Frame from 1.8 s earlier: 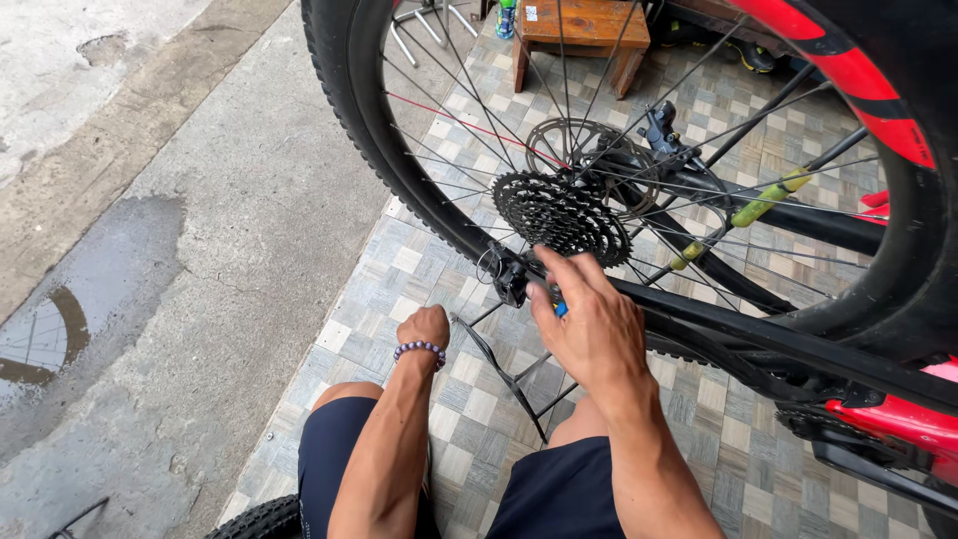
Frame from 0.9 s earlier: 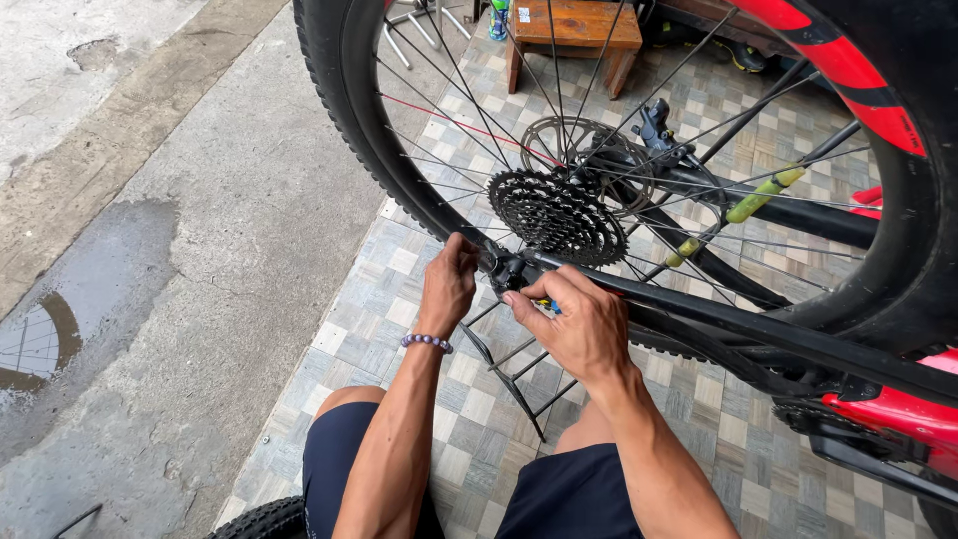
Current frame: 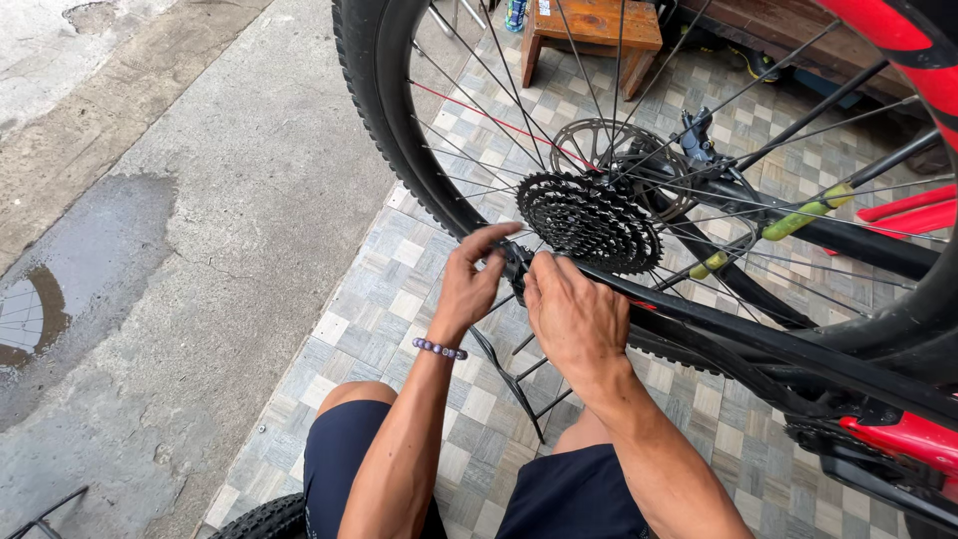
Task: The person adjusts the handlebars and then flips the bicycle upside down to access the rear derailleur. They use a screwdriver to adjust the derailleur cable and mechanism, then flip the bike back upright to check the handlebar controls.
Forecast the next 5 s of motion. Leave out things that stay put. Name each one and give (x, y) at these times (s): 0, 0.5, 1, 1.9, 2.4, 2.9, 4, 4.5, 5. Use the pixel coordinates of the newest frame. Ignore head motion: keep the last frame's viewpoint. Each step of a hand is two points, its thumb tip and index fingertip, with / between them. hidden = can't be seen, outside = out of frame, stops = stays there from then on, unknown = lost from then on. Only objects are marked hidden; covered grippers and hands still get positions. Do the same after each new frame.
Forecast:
blue T-handle hex key: hidden hidden (684, 304) (684, 325) (688, 326) (645, 323) (509, 328) (507, 314) (524, 345)
thin silver shift cable: (501, 247) (514, 249) (525, 250) (511, 271) (473, 234) (452, 231) (449, 247) (465, 242) (474, 208)
left hand: (496, 253)/(512, 231) (513, 257)/(533, 240) (514, 250)/(512, 242) (487, 271)/(492, 266) (475, 247)/(470, 259) (483, 249)/(488, 254) (484, 291)/(495, 291) (499, 297)/(510, 292) (521, 254)/(522, 252)
right hand: (525, 279)/(542, 279) (532, 273)/(542, 269) (642, 277)/(658, 254) (646, 303)/(665, 277) (657, 283)/(667, 276) (626, 291)/(630, 290) (486, 318)/(492, 304) (496, 297)/(503, 288) (506, 329)/(515, 313)

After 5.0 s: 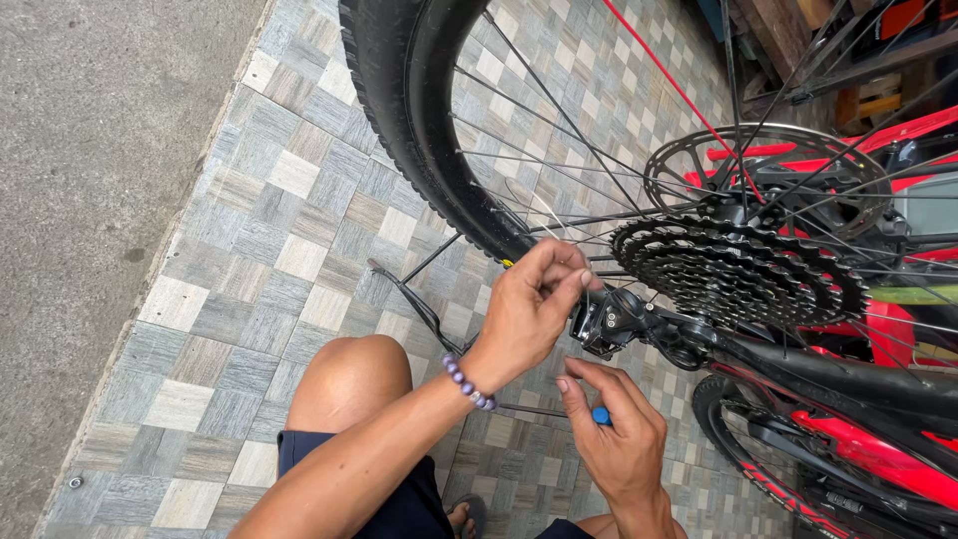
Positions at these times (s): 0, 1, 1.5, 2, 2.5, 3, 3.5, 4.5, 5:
blue T-handle hex key: (599, 415) (595, 388) (602, 404) (599, 403) (595, 404) (592, 405) (594, 407) (584, 414) (578, 415)
thin silver shift cable: (557, 228) (568, 191) (558, 183) (561, 178) (594, 199) (606, 208) (605, 207) (587, 218) (585, 227)
left hand: (581, 278)/(579, 273) (604, 252)/(596, 232) (603, 253)/(595, 232) (608, 255)/(601, 235) (611, 269)/(607, 250) (616, 282)/(617, 271) (620, 284)/(618, 286) (615, 273)/(609, 283) (609, 276)/(606, 280)
right hand: (560, 383)/(572, 361) (568, 364)/(567, 352) (572, 385)/(570, 372) (568, 386)/(568, 374) (564, 387)/(565, 375) (560, 393)/(562, 377) (561, 396)/(565, 380) (553, 404)/(559, 389) (546, 404)/(552, 391)

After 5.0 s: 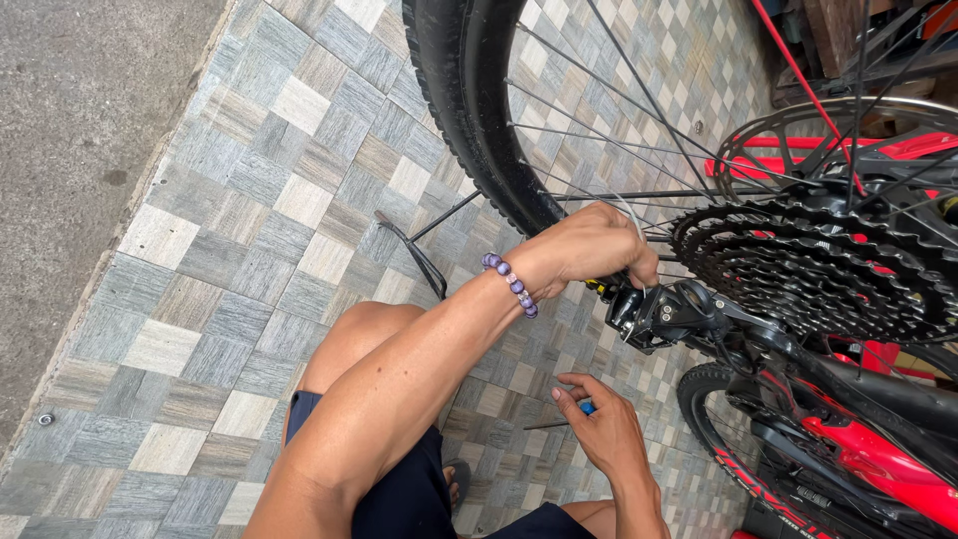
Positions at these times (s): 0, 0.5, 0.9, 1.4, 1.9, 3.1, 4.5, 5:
blue T-handle hex key: (585, 407) (596, 394) (543, 400) (493, 427) hidden (447, 327) (498, 231) (490, 240)
thin silver shift cable: (632, 216) (601, 281) (577, 329) (486, 347) (484, 306) (585, 339) stops
left hand: (652, 273)/(645, 276) (630, 266)/(621, 284) (592, 241)/(588, 247) (587, 225)/(604, 223) (518, 252)/(509, 235) (479, 322)/(489, 308) (541, 206)/(514, 199) (511, 184)/(491, 210)
right hand: (554, 393)/(560, 379) (621, 349)/(570, 339) (556, 358)/(540, 371) (488, 425)/(493, 424) (490, 402)/(488, 381) (577, 361)/(555, 338) (586, 353)/(564, 341) (587, 355)/(564, 341)

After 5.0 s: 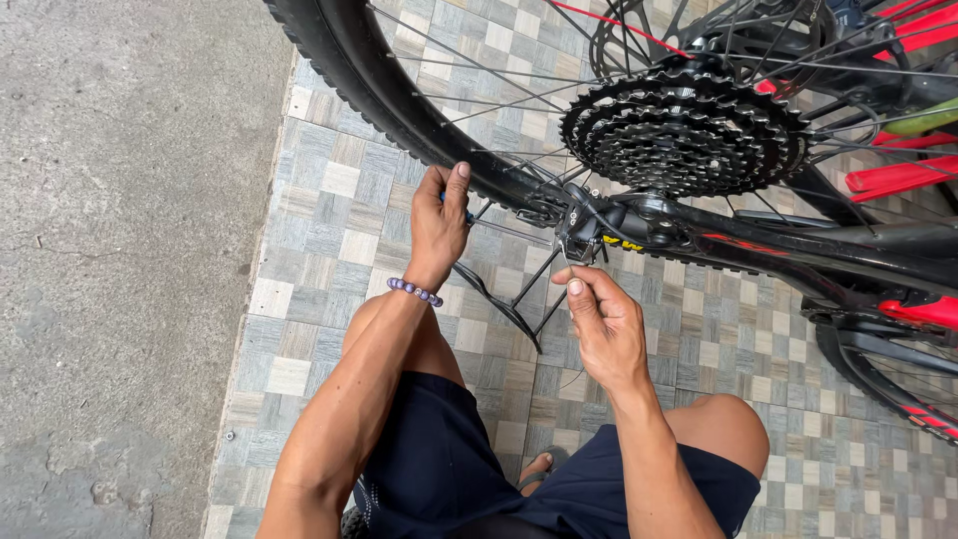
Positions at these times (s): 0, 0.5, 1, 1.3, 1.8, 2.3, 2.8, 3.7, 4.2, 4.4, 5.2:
left hand: (463, 167)/(463, 195) (465, 165)/(462, 196) (461, 170)/(462, 197) (475, 172)/(472, 197) (454, 173)/(455, 187) (461, 209)/(464, 200) (433, 228)/(448, 200) (443, 211)/(451, 195) (425, 193)/(444, 193) (438, 226)/(448, 197) (439, 212)/(454, 188)
right hand: (571, 285)/(554, 282) (570, 286)/(553, 283) (569, 288)/(552, 286) (569, 287)/(552, 285) (565, 284)/(547, 282) (565, 287)/(547, 284) (572, 286)/(552, 281) (561, 264)/(559, 255) stops

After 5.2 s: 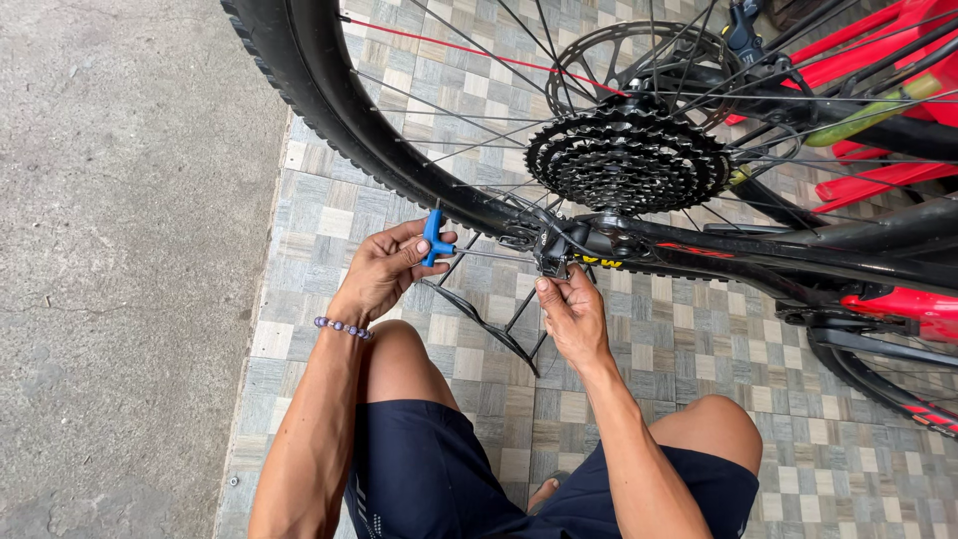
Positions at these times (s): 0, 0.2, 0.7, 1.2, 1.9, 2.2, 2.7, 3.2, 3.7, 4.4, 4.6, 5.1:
blue T-handle hex key: (442, 247) (443, 248) (440, 245) (442, 243) (439, 248) (441, 245) (440, 254) (441, 260) (437, 260) (394, 210) (443, 252) (605, 280)
left hand: (425, 242)/(438, 220) (425, 241)/(441, 225) (416, 240)/(427, 232) (417, 249)/(429, 221) (437, 266)/(428, 236) (438, 267)/(431, 234) (437, 276)/(442, 237) (441, 282)/(442, 256) (441, 277)/(440, 254) (420, 194)/(408, 223) (473, 255)/(456, 268) (645, 280)/(604, 304)
right hand: (540, 282)/(541, 280) (540, 282)/(540, 279) (540, 285)/(540, 283) (537, 288)/(539, 291) (538, 288)/(541, 296) (538, 289)/(544, 297) (533, 287)/(557, 240) (533, 263)/(542, 254) (526, 262)/(535, 253) (524, 277)/(539, 239) (536, 299)/(542, 249) (678, 331)/(651, 301)

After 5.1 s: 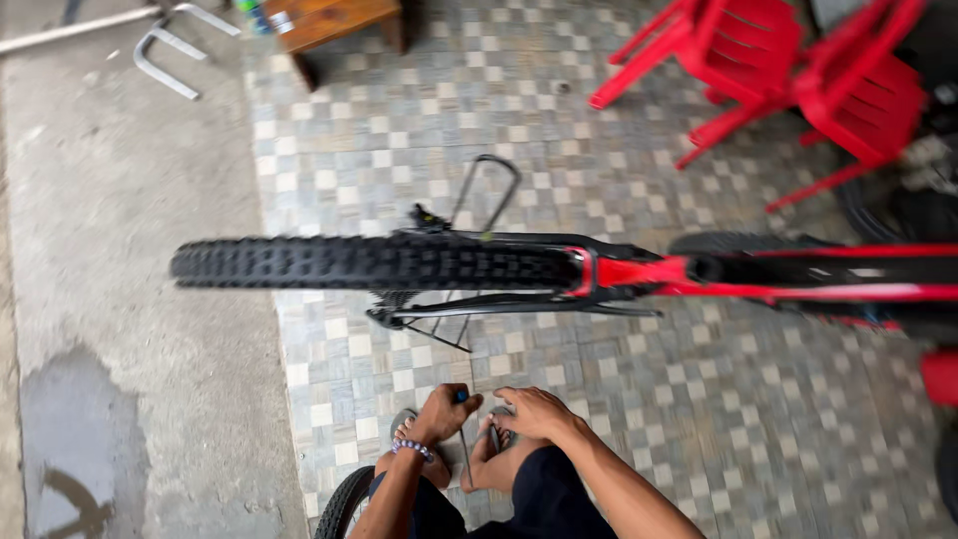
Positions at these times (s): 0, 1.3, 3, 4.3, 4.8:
blue T-handle hex key: (461, 398) (908, 247) (678, 438) (684, 439) (715, 453)
left hand: (479, 396)/(465, 408) (930, 251)/(906, 248) (693, 464)/(683, 457) (699, 470)/(690, 458) (732, 482)/(720, 472)
right hand: (499, 419)/(498, 390) outside unknown

